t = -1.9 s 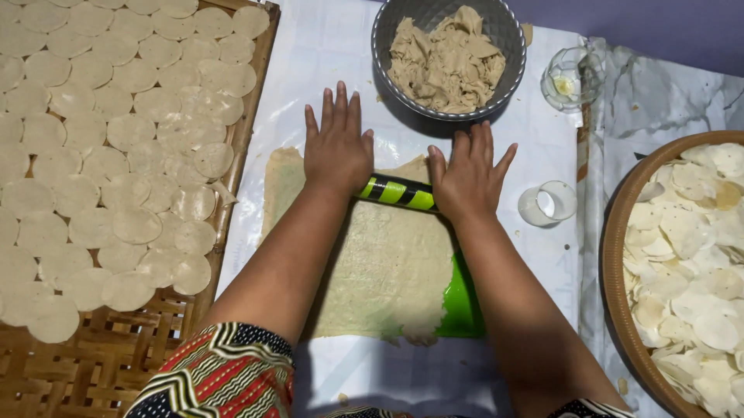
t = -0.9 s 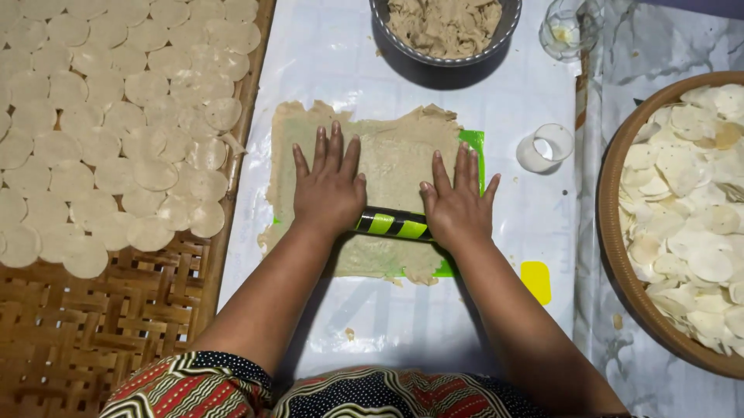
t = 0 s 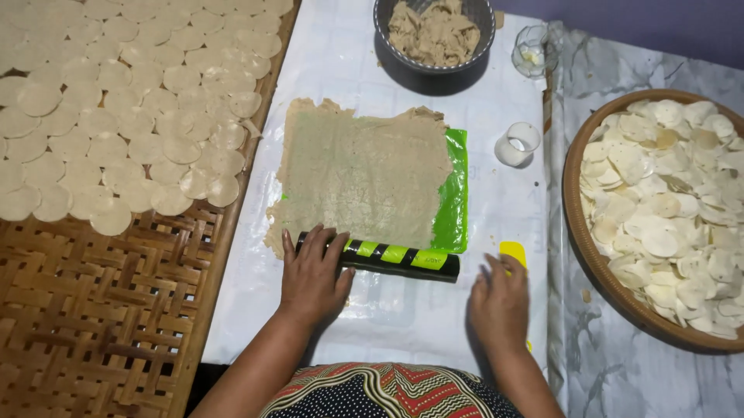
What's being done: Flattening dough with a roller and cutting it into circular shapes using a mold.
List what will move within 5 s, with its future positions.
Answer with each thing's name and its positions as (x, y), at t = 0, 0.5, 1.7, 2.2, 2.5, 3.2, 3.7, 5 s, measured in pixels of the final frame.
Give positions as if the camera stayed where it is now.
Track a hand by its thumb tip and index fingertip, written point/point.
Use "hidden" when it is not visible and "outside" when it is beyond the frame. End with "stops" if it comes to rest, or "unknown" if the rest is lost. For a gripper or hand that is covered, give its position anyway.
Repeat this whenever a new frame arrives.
green and black striped rolling pin: (378, 257) (383, 253) (384, 260) (384, 260) (384, 260) (474, 275) (544, 289) (423, 211)
yellow plastic spatula: (516, 273) (512, 279) (481, 135) (514, 260) stops
flat scrap of beige dough: hidden hidden (418, 118) (432, 123) (421, 101) (394, 177) (431, 224) hidden
left hand: (349, 271)/(343, 234) (362, 267)/(348, 235) (378, 218)/(372, 205) (425, 121)/(430, 108) (410, 107)/(413, 97) (386, 182)/(379, 158) (428, 226)/(423, 219) (388, 197)/(387, 167)
right hand: (480, 280)/(487, 257) (493, 288)/(514, 278) (476, 129)/(466, 135) (511, 263)/(519, 253) (503, 268)/(526, 242) (488, 321)/(502, 288) (543, 339)/(573, 312) (430, 209)/(451, 181)

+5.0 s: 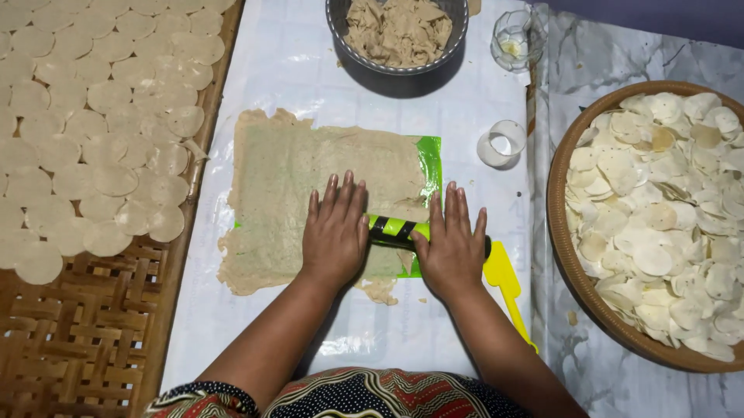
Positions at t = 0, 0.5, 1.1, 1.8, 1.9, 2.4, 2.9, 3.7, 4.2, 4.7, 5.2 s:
green and black striped rolling pin: (405, 233) (405, 252) (403, 231) (396, 184) (397, 185) (400, 135) (397, 135) (380, 168) (388, 126) (365, 228) (375, 244)
yellow plastic spatula: (508, 288) (508, 288) (508, 288) (508, 288) (508, 288) (508, 288) (508, 288) (508, 288) (508, 288) (508, 288) (520, 262)
left hand: (366, 217)/(363, 183) (370, 225)/(366, 191) (370, 243)/(362, 205) (365, 154)/(352, 117) (366, 184)/(353, 149) (375, 85)/(353, 63) (389, 149)/(356, 110) (343, 138)/(328, 108) (346, 59)/(328, 39) (368, 217)/(356, 196) (358, 232)/(345, 206)
right hand: (412, 229)/(434, 194) (427, 228)/(440, 198) (427, 249)/(437, 219) (426, 173)/(442, 146) (410, 202)/(435, 168) (418, 97)/(436, 86) (408, 128)/(442, 115) (397, 157)/(421, 133) (405, 136)/(421, 114) (394, 259)/(402, 229) (522, 278)/(526, 264)

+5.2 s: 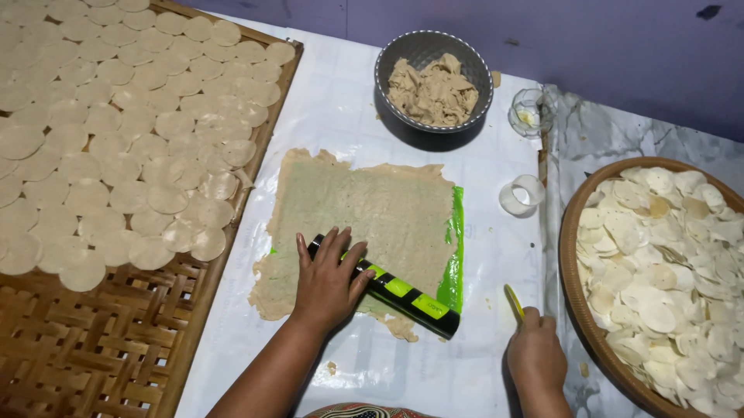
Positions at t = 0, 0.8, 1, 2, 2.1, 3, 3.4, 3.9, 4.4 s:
green and black striped rolling pin: (385, 286) (379, 281) (393, 290) (384, 302) (384, 302) (384, 302) (374, 291) (478, 312) (516, 307)
yellow plastic spatula: (521, 315) (318, 149) (361, 154) (451, 175) (425, 171) (488, 257) (536, 279) stops
small clump of dough trimmings: hidden hidden hidden (323, 168) (323, 168) (286, 151) (435, 258) (403, 244) (453, 284)
left hand: (374, 272)/(363, 247) (356, 257)/(348, 231) (356, 255)/(348, 234) (302, 162)/(301, 160) (304, 161)/(304, 158) (293, 157)/(284, 138) (434, 264)/(433, 255) (395, 237)/(400, 228) (449, 289)/(451, 282)
right hand: (523, 331)/(526, 318) (321, 163)/(322, 162) (365, 167)/(365, 171) (438, 173)/(452, 184) (412, 168)/(428, 179) (496, 277)/(493, 255) (439, 321)/(444, 300) (498, 376)/(520, 346) (515, 382)/(541, 361)

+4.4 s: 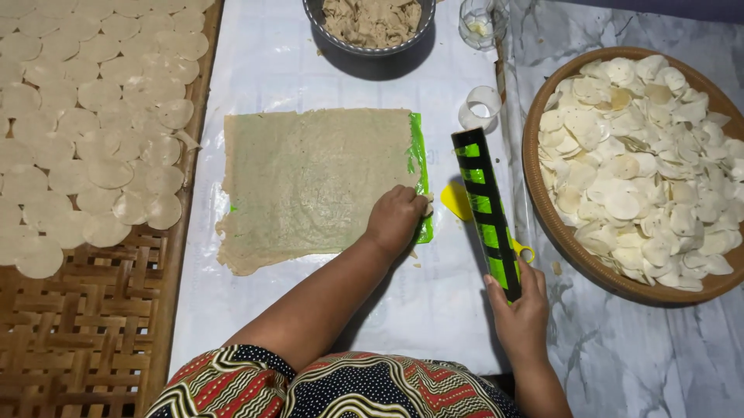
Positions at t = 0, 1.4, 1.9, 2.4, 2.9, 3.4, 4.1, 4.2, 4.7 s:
green and black striped rolling pin: (488, 217) (476, 160) (416, 203) (400, 180) (406, 195) (406, 231) (401, 207) (397, 195) (394, 178)
left hand: (421, 209)/(422, 202) (413, 214)/(420, 192) (378, 169)/(370, 150) (364, 117)/(351, 100) (375, 158)/(349, 125) (380, 212)/(364, 178) (373, 208)/(364, 174) (368, 176)/(359, 150) (365, 175)/(350, 144)
right hand: (490, 282)/(513, 259) (485, 215)/(505, 191) (437, 217)/(438, 183) (434, 142)/(435, 129) (433, 171)/(445, 157) (432, 215)/(442, 184) (422, 207)/(437, 183) (425, 176)/(436, 161) (412, 188)/(436, 159)

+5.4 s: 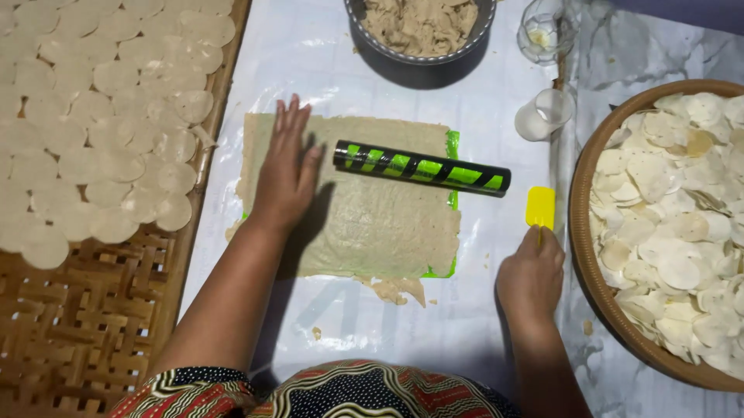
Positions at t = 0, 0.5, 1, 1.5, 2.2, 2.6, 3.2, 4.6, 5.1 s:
yellow plastic spatula: (539, 228) (488, 241) (257, 268) (338, 281) (466, 294) (424, 288) (333, 280) (421, 282) (500, 303)
trimmed strip of beige dough: hidden hidden hidden (293, 253) (293, 253) (293, 253) (285, 255) (330, 273) (321, 259)
left hand: (318, 146)/(309, 105) (221, 284)/(216, 262) (255, 279)/(251, 266) (256, 282)/(252, 271) (261, 281)/(241, 272) (258, 282)/(244, 271) (260, 284)/(257, 274) (347, 311)/(323, 277) (323, 282)/(322, 265)
right hand: (522, 254)/(532, 226) (498, 260)/(508, 243) (282, 260)/(279, 260) (363, 266)/(354, 266) (480, 294)/(471, 287) (438, 286)/(432, 281) (353, 283)/(346, 276) (423, 289)/(424, 283) (507, 258)/(525, 236)

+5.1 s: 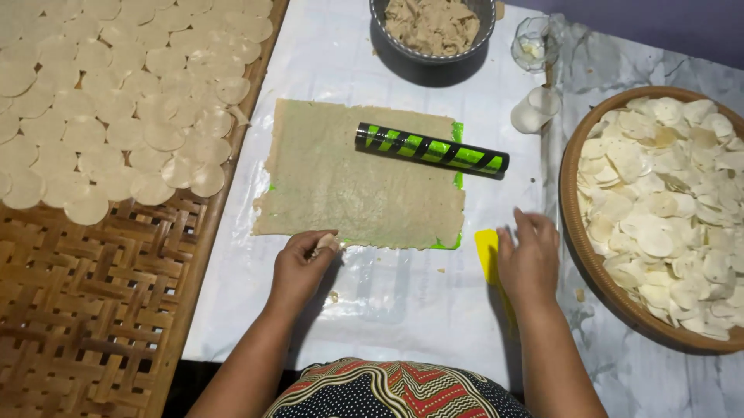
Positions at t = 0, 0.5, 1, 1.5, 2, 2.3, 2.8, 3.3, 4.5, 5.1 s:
green and black striped rolling pin: (432, 150) (443, 120) (501, 144) (453, 171) (443, 173) (443, 164) (437, 180) (436, 145) (432, 120) (442, 104)
small translucent plastic cup mold: (535, 110) (535, 110) (535, 110) (535, 110) (535, 110) (535, 110) (535, 110) (535, 110) (547, 95) (551, 94)
trimmed strip of beige dough: (328, 243) (421, 200) (442, 175) hidden hidden hidden hidden hidden hidden hidden
left hand: (337, 249)/(336, 236) (426, 194)/(433, 183) (449, 176)/(453, 170) (425, 153)/(421, 122) (418, 151)/(409, 127) (418, 133)/(409, 113) (404, 193)/(399, 156) (413, 112)/(399, 92) (404, 85)/(395, 65) (399, 83)/(388, 63)
right hand: (500, 231)/(516, 212) (474, 158)/(477, 121) (514, 197)/(532, 158) (473, 193)/(468, 160) (458, 176)/(481, 152) (463, 152)/(482, 134) (452, 201)/(477, 164) (455, 118)/(471, 96) (461, 99)/(477, 94) (476, 138)/(482, 104)

